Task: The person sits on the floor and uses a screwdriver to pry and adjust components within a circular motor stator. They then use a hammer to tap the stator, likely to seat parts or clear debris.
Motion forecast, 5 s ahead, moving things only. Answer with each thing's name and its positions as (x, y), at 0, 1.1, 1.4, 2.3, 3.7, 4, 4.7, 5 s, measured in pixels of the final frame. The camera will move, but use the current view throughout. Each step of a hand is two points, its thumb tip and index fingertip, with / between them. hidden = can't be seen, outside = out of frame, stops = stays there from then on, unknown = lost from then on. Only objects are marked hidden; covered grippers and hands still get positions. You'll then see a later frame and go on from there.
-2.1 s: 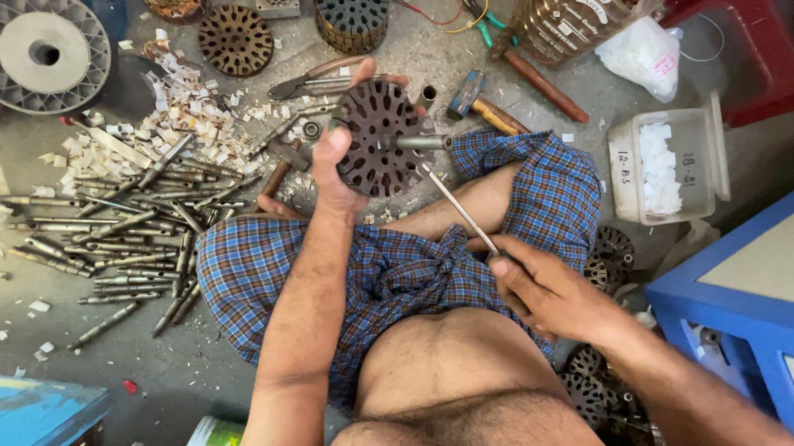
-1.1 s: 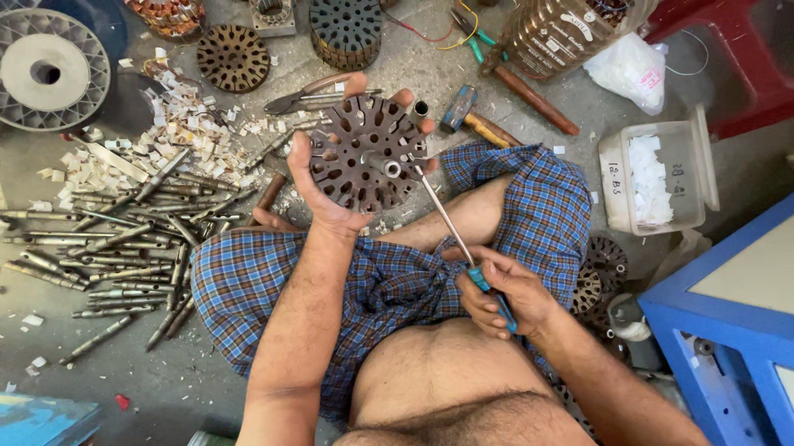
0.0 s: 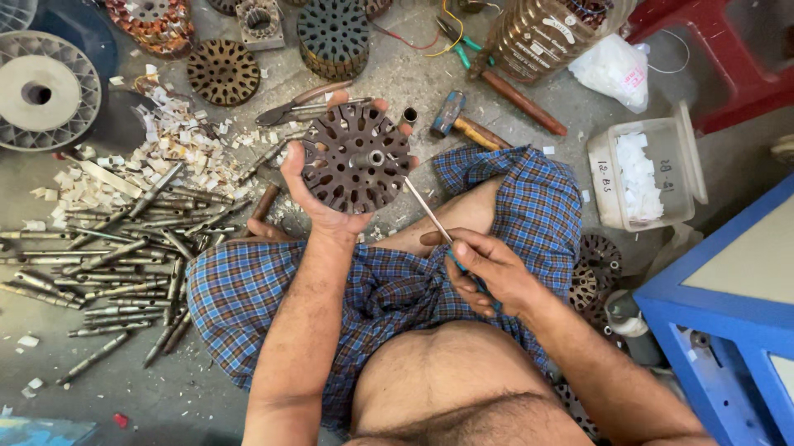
round slotted motor stator with shaft: (355, 159) (361, 153) (373, 166) (383, 182) (386, 156) (388, 156) (382, 160) (384, 167)
blue-handled screwdriver: (450, 245) (474, 239) (480, 233) (453, 199) (439, 157) (437, 160) (434, 166) (444, 172)
left hand: (291, 144)/(345, 93) (291, 141)/(350, 86) (330, 160)/(364, 91) (386, 134)/(367, 161) (385, 197)/(396, 118) (381, 197)/(394, 122) stops
right hand: (459, 245)/(427, 240) (483, 241)/(447, 232) (491, 248)/(457, 229) (464, 209)/(452, 198) (475, 164)/(450, 158) (472, 168)/(445, 161) (468, 173)/(442, 166) (474, 179)/(443, 168)

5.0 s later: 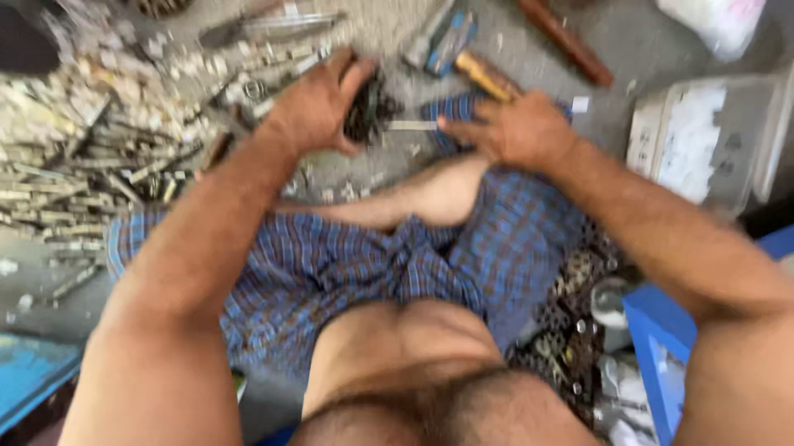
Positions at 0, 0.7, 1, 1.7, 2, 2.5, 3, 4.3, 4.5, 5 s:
round slotted motor stator with shaft: (362, 109) (362, 94) (363, 94) (360, 94) (351, 91) (338, 84) (356, 89) (360, 93) (365, 89) (366, 90)
blue-handled screwdriver: (437, 125) (425, 111) (425, 112) (410, 112) (441, 130) (452, 98) (417, 101) (436, 110) (420, 109) (437, 97)
left hand: (357, 154)/(373, 51) (351, 148)/(369, 40) (353, 146)/(366, 42) (349, 145)/(362, 44) (344, 142)/(355, 40) (345, 143)/(345, 33) (360, 145)/(362, 35) (360, 150)/(354, 42) (367, 148)/(357, 29) (377, 152)/(355, 28)
right hand: (474, 138)/(436, 119) (464, 124)/(458, 113) (450, 128)/(437, 105) (449, 121)/(448, 114) (474, 132)/(442, 127) (503, 114)/(479, 104) (461, 141)/(465, 133) (475, 124)/(444, 106) (461, 134)/(465, 126) (474, 108)/(459, 96)

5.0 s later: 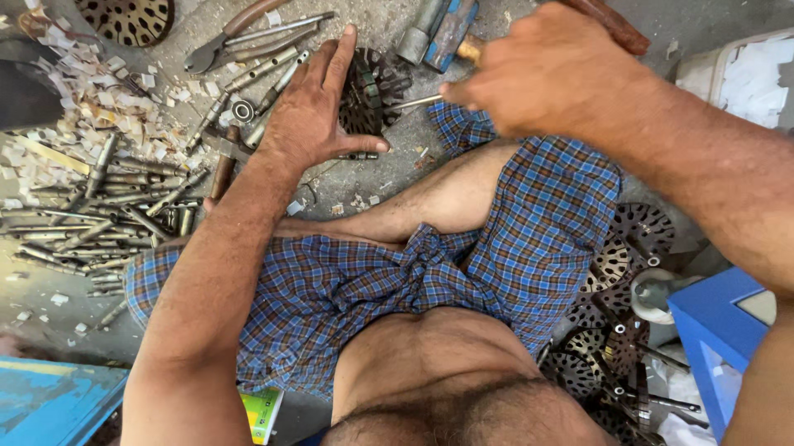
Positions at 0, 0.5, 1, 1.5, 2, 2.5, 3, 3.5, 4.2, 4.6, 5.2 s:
round slotted motor stator with shaft: (365, 93) (363, 96) (362, 85) (363, 86) (362, 86) (367, 91) (370, 85) (362, 88) (272, 155) (267, 163) (287, 173)
blue-handled screwdriver: (439, 98) (421, 108) (453, 98) (447, 102) (432, 108) (440, 117) (447, 125) (452, 131) (476, 212) (416, 181) hidden
left hand: (383, 156)/(344, 27) (366, 155)/(374, 47) (370, 144)/(354, 21) (376, 143)/(355, 21) (380, 142)/(351, 19) (366, 152)/(366, 28) (368, 141)/(356, 15) (364, 147)/(345, 19) (199, 172)/(275, 86) (186, 186)/(243, 67) (249, 223)/(255, 82)
right hand: (481, 108)/(465, 93) (461, 132)/(469, 122) (493, 110)/(467, 98) (491, 111)/(450, 93) (487, 114)/(445, 96) (451, 113)/(461, 111) (445, 126)/(449, 119) (464, 140)/(471, 121) (525, 187)/(528, 150) (451, 170)/(446, 120) (317, 244)/(338, 96)

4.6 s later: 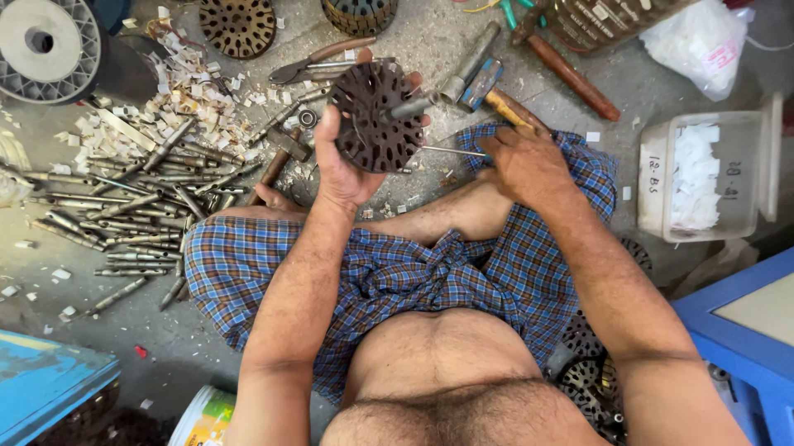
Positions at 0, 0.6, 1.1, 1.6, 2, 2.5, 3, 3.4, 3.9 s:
round slotted motor stator with shaft: (376, 116) (386, 129) (382, 141) (371, 134) (336, 108) (294, 91) (533, 3) (717, 103) (439, 14)
blue-handled screwdriver: (478, 154) hidden hidden (510, 98) stops
thin slotted lamination plate: hidden (418, 123) (420, 121) (532, 121) (479, 95) (429, 87) (565, 132) (185, 24) hidden
left hand: (328, 109)/(370, 50) (369, 146)/(377, 61) (358, 146)/(386, 67) (327, 130)/(367, 52) (281, 101)/(336, 65) (270, 92)/(262, 88) outside/(523, 10) outside/(718, 30) outside
right hand: (477, 179)/(478, 139) (388, 199)/(433, 82) (427, 167)/(433, 81) (520, 118)/(517, 87) (510, 109)/(523, 75) (462, 105)/(480, 66) (616, 133)/(653, 82) (313, 67)/outside (544, 52)/(546, 32)

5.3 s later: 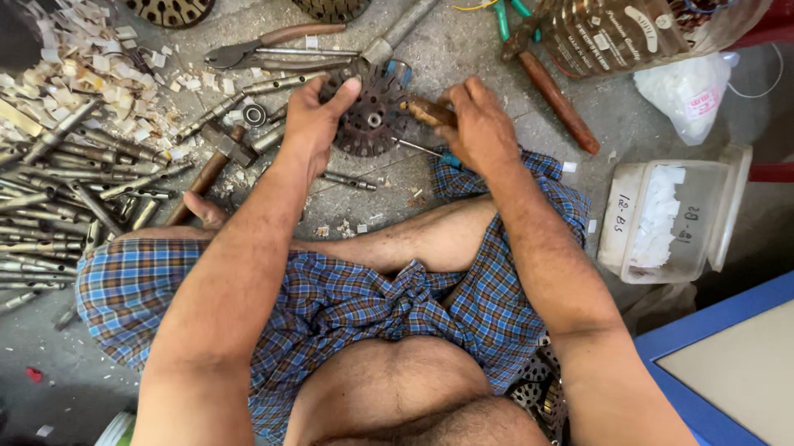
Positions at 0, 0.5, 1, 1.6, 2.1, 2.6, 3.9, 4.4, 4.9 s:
round slotted motor stator with shaft: (365, 111) (368, 99) (368, 99) (380, 105) (376, 104) (382, 112) (374, 104) (387, 109) (372, 91)
ball-peen hammer with reddish handle: (553, 97) (553, 97) (553, 97) (550, 92) (465, 113) (469, 116) (466, 124) (476, 115) (463, 111)
left hand: (355, 81)/(353, 80) (364, 75)/(355, 70) (362, 74)/(356, 67) (384, 77)/(367, 64) (381, 72)/(364, 61) (384, 79)/(361, 64) (370, 70)/(359, 66) (377, 99)/(357, 84) (358, 83)/(341, 77)
right hand: (438, 134)/(446, 103) (442, 141)/(440, 102) (455, 131)/(447, 98) (537, 105)/(552, 74) (457, 129)/(458, 88) (463, 132)/(468, 96) (452, 132)/(460, 96) (462, 125)/(472, 92) (458, 128)/(462, 93)

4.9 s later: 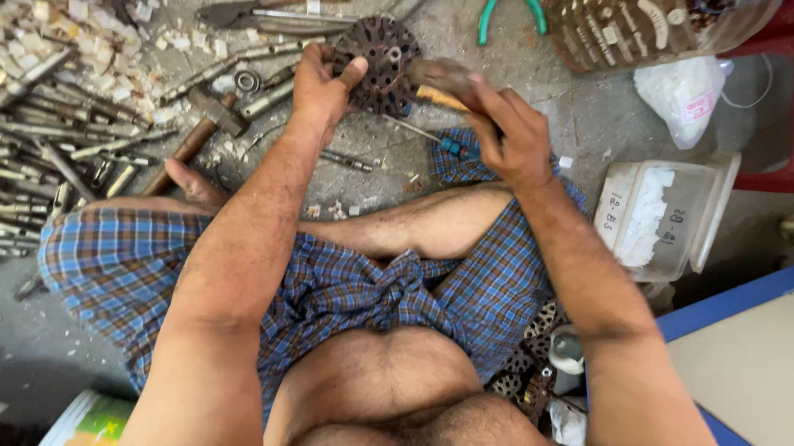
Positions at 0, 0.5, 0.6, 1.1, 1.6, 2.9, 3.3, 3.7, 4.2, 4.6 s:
round slotted motor stator with shaft: (377, 66) (387, 71) (388, 72) (393, 68) (389, 61) (390, 63) (385, 58) (388, 60) (387, 58) (385, 51)
ball-peen hammer with reddish handle: (474, 97) (486, 105) (473, 111) (489, 95) (481, 101) (469, 111) (484, 100) (486, 103) (470, 113) (473, 96)
left hand: (364, 55)/(344, 47) (376, 59)/(354, 46) (383, 58)/(360, 39) (385, 74)/(358, 57) (375, 69)/(353, 56) (381, 56)/(359, 34) (379, 69)/(358, 46) (384, 73)/(362, 59) (386, 61)/(364, 45) (385, 60)/(363, 42)
right hand: (468, 114)/(477, 77) (468, 113)/(480, 74) (463, 126)/(467, 83) (472, 110)/(486, 70) (470, 112)/(480, 74) (460, 124)/(466, 83) (469, 110)/(486, 71) (473, 112)/(488, 74) (461, 124)/(462, 82) (458, 113)/(468, 73)

